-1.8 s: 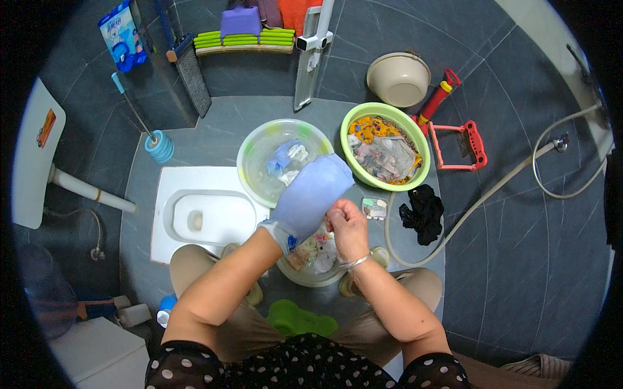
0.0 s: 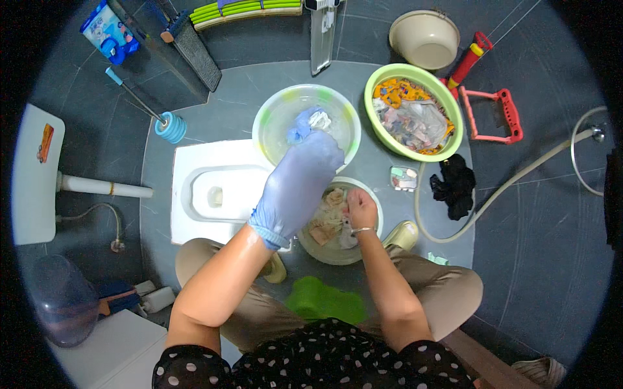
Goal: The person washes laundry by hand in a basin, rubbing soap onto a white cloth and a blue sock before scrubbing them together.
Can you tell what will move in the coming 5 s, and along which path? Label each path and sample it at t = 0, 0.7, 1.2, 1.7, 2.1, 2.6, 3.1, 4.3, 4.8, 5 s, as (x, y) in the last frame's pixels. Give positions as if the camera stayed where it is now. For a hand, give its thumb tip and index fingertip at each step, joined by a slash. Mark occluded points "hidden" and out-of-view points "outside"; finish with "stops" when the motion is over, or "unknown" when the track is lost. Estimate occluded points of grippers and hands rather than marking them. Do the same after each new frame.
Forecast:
light blue sock: (298, 187) (342, 208) (331, 207) (323, 226) (301, 224) (313, 222) (308, 223) (323, 223) (314, 227) (297, 224)
small green soap piece: hidden (353, 205) (342, 198) (338, 206) (335, 211) (332, 217) hidden (340, 160) (333, 161) (330, 161)
left hand: (323, 165)/(330, 156) (374, 204)/(380, 182) (367, 190)/(373, 166) (362, 204)/(357, 188) (335, 207)/(335, 199) (345, 199)/(339, 184) (350, 209)/(347, 208) (361, 200)/(359, 179) (353, 205)/(349, 179) (314, 194)/(333, 171)
right hand: (350, 194)/(350, 195) (368, 163)/(367, 165) (382, 158)/(382, 156) (340, 175)/(344, 174) (314, 210)/(315, 212) (332, 171)/(337, 173) (321, 210)/(320, 208) (346, 166)/(343, 162) (330, 176)/(324, 167) (306, 201)/(306, 169)

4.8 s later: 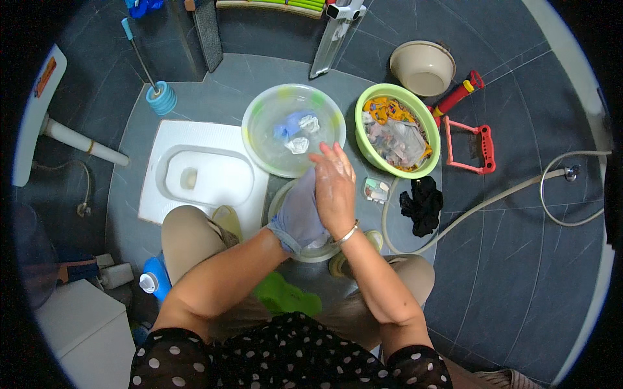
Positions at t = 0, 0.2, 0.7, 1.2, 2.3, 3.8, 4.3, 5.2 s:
light blue sock: (299, 214) (285, 207) (292, 208) (297, 202) (334, 185) (292, 200) (305, 208) (342, 218)
left hand: (339, 198)/(338, 174) (306, 182)/(327, 163) (334, 175)/(343, 151) (331, 176)/(344, 157) (341, 190)/(339, 177) (321, 189)/(325, 182) (338, 202)/(353, 190) (359, 221)/(370, 210)
right hand: (322, 168)/(317, 159) (298, 186)/(303, 157) (301, 183)/(300, 148) (312, 174)/(310, 142) (275, 222)/(260, 190) (335, 191)/(331, 203) (349, 170)/(337, 172) (427, 165)/(418, 161)

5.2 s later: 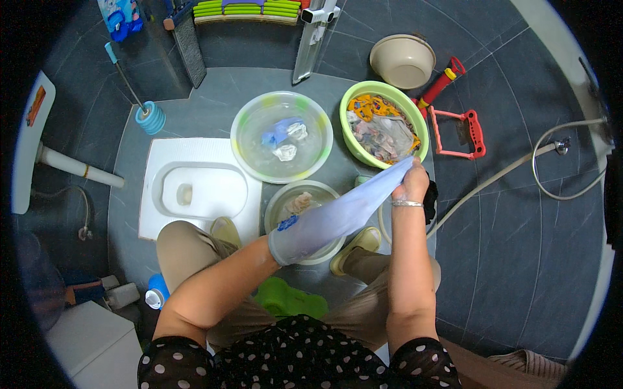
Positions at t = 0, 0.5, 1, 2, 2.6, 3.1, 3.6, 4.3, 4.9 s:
light blue sock: (336, 216) (296, 195) (309, 200) (288, 177) (307, 182) (339, 173) (347, 193) (336, 186) (340, 190)
left hand: (352, 217)/(362, 205) (324, 186)/(322, 185) (339, 186)/(330, 181) (305, 164)/(313, 168) (322, 174)/(330, 172) (338, 192)/(338, 194) (332, 196)/(338, 174) (324, 178)/(335, 173) (329, 192)/(328, 178)
right hand: (415, 156)/(406, 153) (310, 192)/(310, 198) (331, 168)/(331, 180) (285, 200)/(294, 185) (330, 183)/(334, 178) (354, 161)/(351, 161) (353, 173)/(345, 165) (351, 176)/(343, 163) (349, 195)/(349, 167)

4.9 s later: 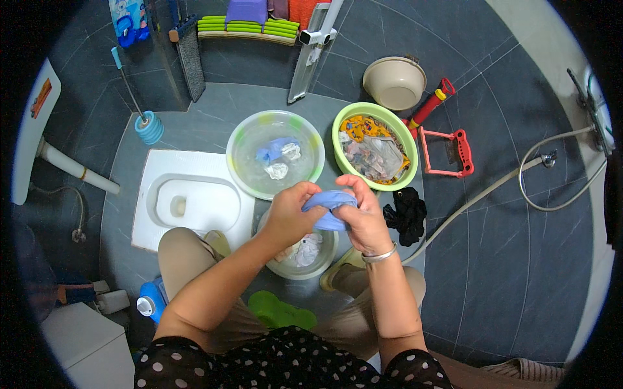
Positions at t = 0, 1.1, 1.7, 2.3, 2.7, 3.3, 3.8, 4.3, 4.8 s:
light blue sock: (329, 206) (332, 228) (312, 189) (328, 196) (315, 191) (320, 187) (313, 200) (300, 186) (299, 188)
left hand: (319, 208)/(318, 195) (324, 231)/(340, 224) (313, 194)/(319, 188) (311, 188)/(322, 182) (290, 171)/(298, 163) (323, 226)/(330, 189) (313, 187)/(327, 198) (289, 167)/(307, 165) (313, 197)/(305, 190)
right hand: (337, 211)/(338, 185) (332, 201)/(327, 193) (335, 191)/(336, 192) (368, 181)/(361, 175) (363, 183)/(357, 177) (326, 195)/(334, 186) (319, 206)/(322, 200) (300, 222)/(302, 215) (317, 205)/(311, 206)

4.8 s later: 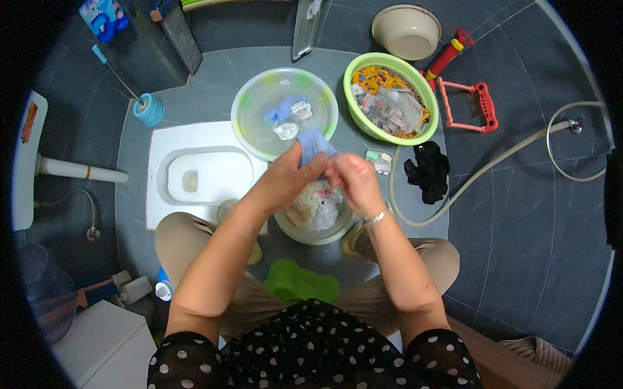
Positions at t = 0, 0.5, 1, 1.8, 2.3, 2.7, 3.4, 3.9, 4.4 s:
light blue sock: (313, 149) (294, 160) (301, 154) (313, 155) (322, 156) (337, 150) (333, 154) (330, 147) (315, 139)
left hand: (330, 159)/(321, 151) (277, 151)/(287, 147) (284, 144)/(303, 138) (309, 146)/(329, 142) (319, 145)/(338, 143) (316, 142)/(337, 139) (313, 150)/(334, 151) (311, 144)/(332, 141) (293, 118)/(316, 116)
right hand: (335, 166)/(329, 168) (319, 196)/(319, 190) (329, 145)/(326, 136) (319, 162)/(317, 134) (334, 142)/(330, 129) (380, 125)/(369, 123) (355, 129)/(344, 126) (331, 166)/(336, 156) (312, 193)/(316, 188)

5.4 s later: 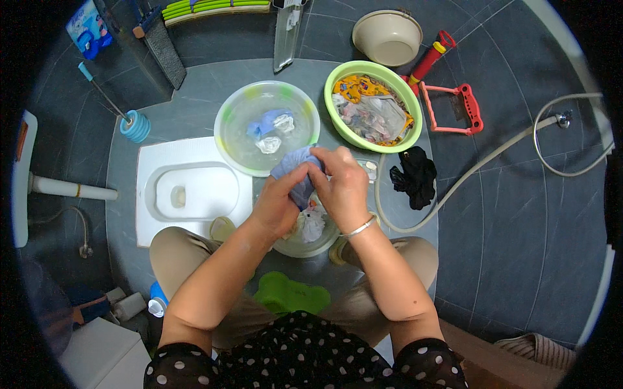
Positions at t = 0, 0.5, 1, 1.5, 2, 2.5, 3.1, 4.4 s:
light blue sock: (297, 171) (317, 163) (300, 190) (304, 176) (305, 174) (298, 178) (292, 169) (302, 176)
small green soap piece: hidden hidden hidden (327, 176) (313, 174) hidden hidden hidden
left hand: (301, 168)/(310, 154) (302, 173)/(317, 169) (314, 182)/(320, 173) (317, 177)/(319, 162) (320, 181)/(324, 168) (319, 183)/(316, 174) (314, 178)/(315, 171) (319, 173)/(323, 176)
right hand: (314, 166)/(318, 156) (294, 193)/(299, 190) (312, 164)/(308, 154) (332, 145)/(310, 137) (338, 148)/(325, 152) (308, 172)/(315, 179) (310, 163)/(316, 176) (321, 153)/(320, 149)

